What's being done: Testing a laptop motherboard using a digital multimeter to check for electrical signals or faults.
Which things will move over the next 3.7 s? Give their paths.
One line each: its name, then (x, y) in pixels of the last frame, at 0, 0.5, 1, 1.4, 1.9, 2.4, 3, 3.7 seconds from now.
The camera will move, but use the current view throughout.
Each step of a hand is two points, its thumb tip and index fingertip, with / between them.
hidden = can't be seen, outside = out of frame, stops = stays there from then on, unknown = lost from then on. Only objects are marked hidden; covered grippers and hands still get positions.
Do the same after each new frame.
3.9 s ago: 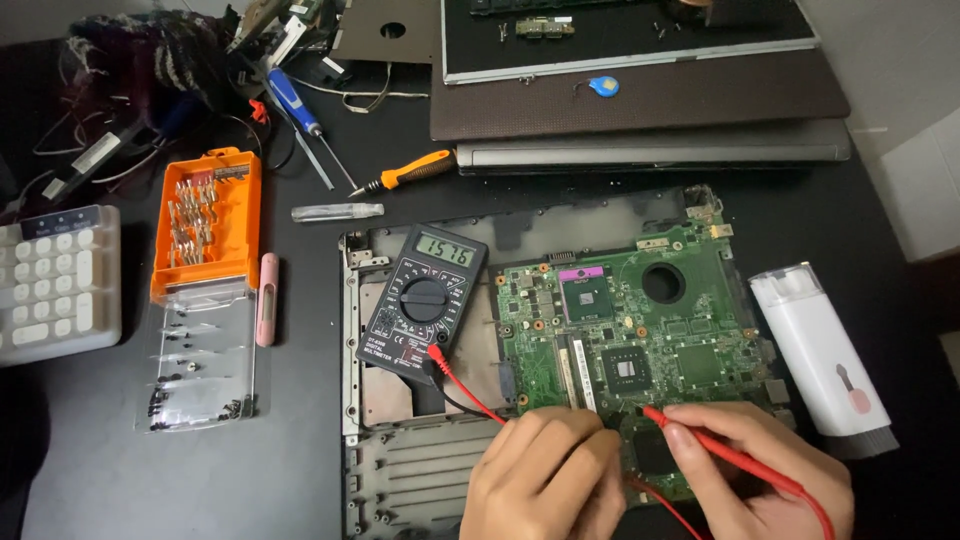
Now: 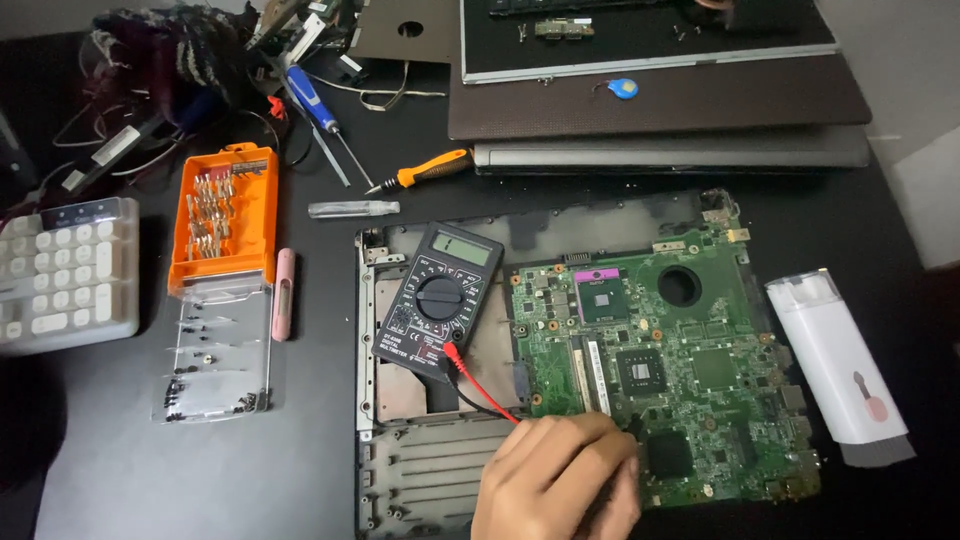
red multimeter probe: hidden hidden hidden (717, 393) (687, 388) (679, 385) stops
black multimeter probe: (633, 429) (633, 430) (612, 468) (579, 427) (585, 416) (582, 421) (605, 373) (608, 365)
left hand: (633, 450)/(632, 446) (631, 449)/(632, 448) (632, 445)/(632, 445) (606, 395)/(607, 379) (603, 385)/(604, 363) (602, 385)/(606, 367) stops

